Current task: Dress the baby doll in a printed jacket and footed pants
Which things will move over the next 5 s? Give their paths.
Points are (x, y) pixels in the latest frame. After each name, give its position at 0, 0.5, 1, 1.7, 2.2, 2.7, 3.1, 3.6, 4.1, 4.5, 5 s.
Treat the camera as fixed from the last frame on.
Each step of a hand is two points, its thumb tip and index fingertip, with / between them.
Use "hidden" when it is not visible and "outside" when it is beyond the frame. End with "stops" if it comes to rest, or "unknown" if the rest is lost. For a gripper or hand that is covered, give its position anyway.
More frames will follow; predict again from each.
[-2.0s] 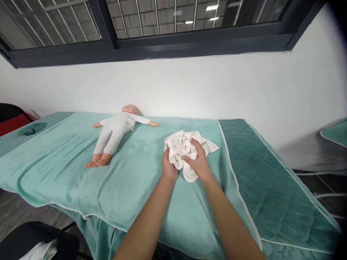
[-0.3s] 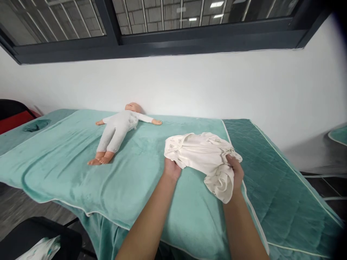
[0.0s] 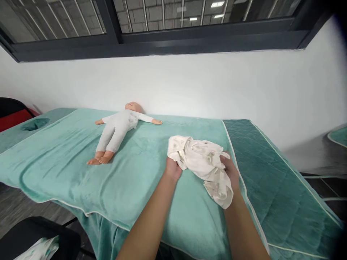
white printed baby jacket: (192, 156) (196, 170) (198, 163) (204, 176) (198, 172) (199, 173) (198, 174) (197, 171) (196, 170) (184, 172) (180, 180)
cream printed footed pants: (220, 181) (205, 151) (224, 153) hidden hidden hidden (245, 161) (254, 159) (262, 159) (268, 170) (268, 170)
left hand: (179, 145)/(181, 140) (194, 153)/(193, 144) (177, 144)/(180, 140) (197, 156)/(198, 149) (177, 146)/(179, 139) (179, 147)/(183, 141) (178, 147)/(182, 141) (178, 150)/(180, 142) (178, 148)/(181, 141) (158, 148)/(159, 149) (169, 158)/(174, 149)
right hand: (221, 156)/(217, 154) (195, 167)/(198, 147) (223, 153)/(224, 145) unknown

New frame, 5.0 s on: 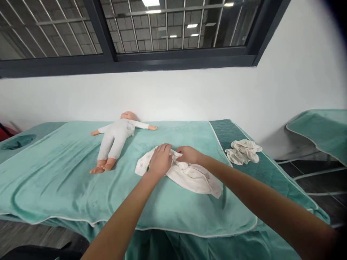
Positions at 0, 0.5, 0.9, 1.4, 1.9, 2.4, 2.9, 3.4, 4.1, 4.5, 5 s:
white printed baby jacket: (182, 173) (186, 156) (181, 144) (192, 152) (184, 168) (179, 170) (180, 168) (180, 164) (181, 150) stops
left hand: (171, 155)/(174, 147) (163, 134)/(168, 130) (148, 129)/(152, 125) (151, 134)/(152, 134) (159, 141)/(154, 145) (172, 153)/(172, 150) (174, 149)/(169, 140) (172, 148)/(167, 138) (175, 137)/(170, 128) (174, 136)/(168, 130) (175, 140)/(169, 136)
right hand: (178, 160)/(179, 157) (188, 138)/(193, 135) (201, 122)/(199, 122) (228, 127)/(217, 129) (212, 137)/(209, 136) (181, 153)/(185, 148) (180, 157)/(183, 148) (181, 149)/(187, 140) (183, 139)/(187, 131) (183, 139)/(188, 131) (183, 140)/(188, 134)

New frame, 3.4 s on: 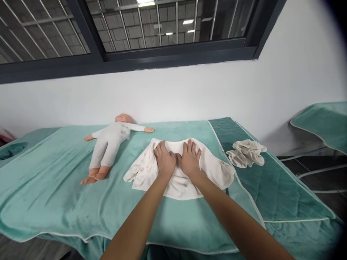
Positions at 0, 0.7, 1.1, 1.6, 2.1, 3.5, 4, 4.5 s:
white printed baby jacket: (179, 170) (179, 154) (180, 155) (180, 156) (177, 158) stops
left hand: (169, 152)/(164, 142) (172, 140)/(167, 131) (172, 140)/(165, 133) (173, 144)/(167, 139) (146, 162)/(146, 157) (139, 153)/(130, 146) (151, 151)/(154, 150) (148, 151)/(151, 150)
right hand: (179, 153)/(185, 143) (181, 142)/(185, 133) (181, 142)/(186, 133) (181, 143)/(186, 136) (182, 144)/(186, 138) (183, 146)/(180, 144) (174, 152)/(176, 144) (176, 161)/(176, 159)

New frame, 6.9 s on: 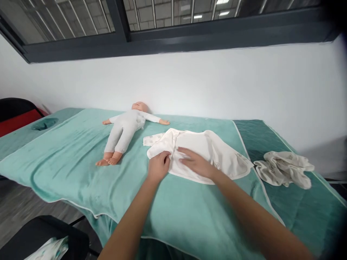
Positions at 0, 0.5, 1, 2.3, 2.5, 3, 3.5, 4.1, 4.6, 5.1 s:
left hand: (166, 158)/(170, 155) (164, 155)/(168, 153) (164, 154)/(167, 153) (164, 154)/(167, 152) (164, 154)/(167, 152) (164, 154)/(167, 152) (163, 154)/(168, 152) (163, 154)/(167, 152) (165, 157)/(169, 155) (177, 170)/(180, 169)
right hand: (182, 157)/(178, 148) (225, 144)/(227, 148) (226, 142)/(226, 146) (209, 150)/(211, 140) (210, 150)/(211, 140) (207, 165)/(207, 167) (223, 166)/(230, 175) (204, 162)/(204, 152) (189, 153)/(196, 144) (192, 155)/(194, 148)

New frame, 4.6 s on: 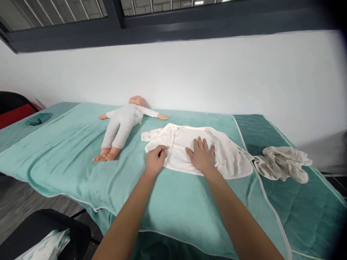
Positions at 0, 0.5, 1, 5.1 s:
baby doll: (127, 116) (127, 116) (127, 116) (195, 137)
left hand: (163, 152)/(168, 150) (175, 165)/(179, 165) (171, 161)/(175, 160) (178, 138)/(186, 140)
right hand: (188, 148)/(195, 140) (191, 150)/(193, 143) (200, 168)/(200, 169) unknown

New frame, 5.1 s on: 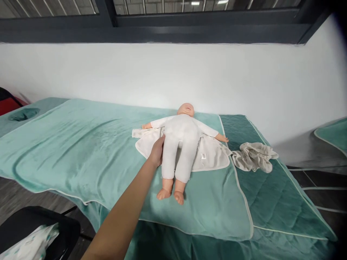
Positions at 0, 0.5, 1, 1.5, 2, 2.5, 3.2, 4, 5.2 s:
white printed baby jacket: (202, 153) (202, 153) (151, 143) (157, 149) (158, 149) (154, 144) (153, 141) (156, 142) (161, 127)

